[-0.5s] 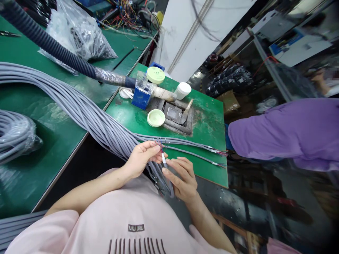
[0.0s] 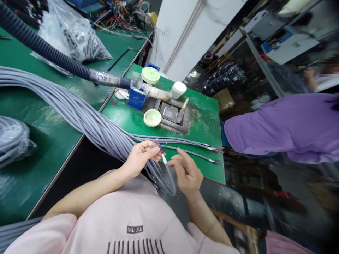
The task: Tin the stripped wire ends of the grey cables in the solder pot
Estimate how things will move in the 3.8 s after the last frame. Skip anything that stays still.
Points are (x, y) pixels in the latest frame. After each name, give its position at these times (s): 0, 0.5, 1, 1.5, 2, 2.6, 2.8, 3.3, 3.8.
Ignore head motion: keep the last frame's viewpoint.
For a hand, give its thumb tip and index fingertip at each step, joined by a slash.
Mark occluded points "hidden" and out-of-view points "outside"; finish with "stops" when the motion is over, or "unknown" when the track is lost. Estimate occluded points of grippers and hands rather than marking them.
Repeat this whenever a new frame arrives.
grey cable with stripped wire ends: (168, 169) (175, 171) (171, 169) (170, 165) (170, 162) (171, 163) (171, 162) (168, 162) (165, 147)
left hand: (161, 148)/(156, 152) (164, 153)/(160, 156) (165, 153)/(161, 155) (162, 150)/(157, 152) (159, 150)/(156, 152) (159, 149)/(157, 147) (153, 143)/(155, 145) (155, 141)/(153, 141) (157, 144)/(155, 146)
right hand: (173, 164)/(173, 149) (183, 151)/(182, 141) (164, 154)/(165, 163) (161, 148)/(165, 157) (159, 142)/(165, 151) (159, 142)/(165, 149) (159, 142)/(164, 150) (156, 144)/(161, 152) (159, 148)/(161, 150)

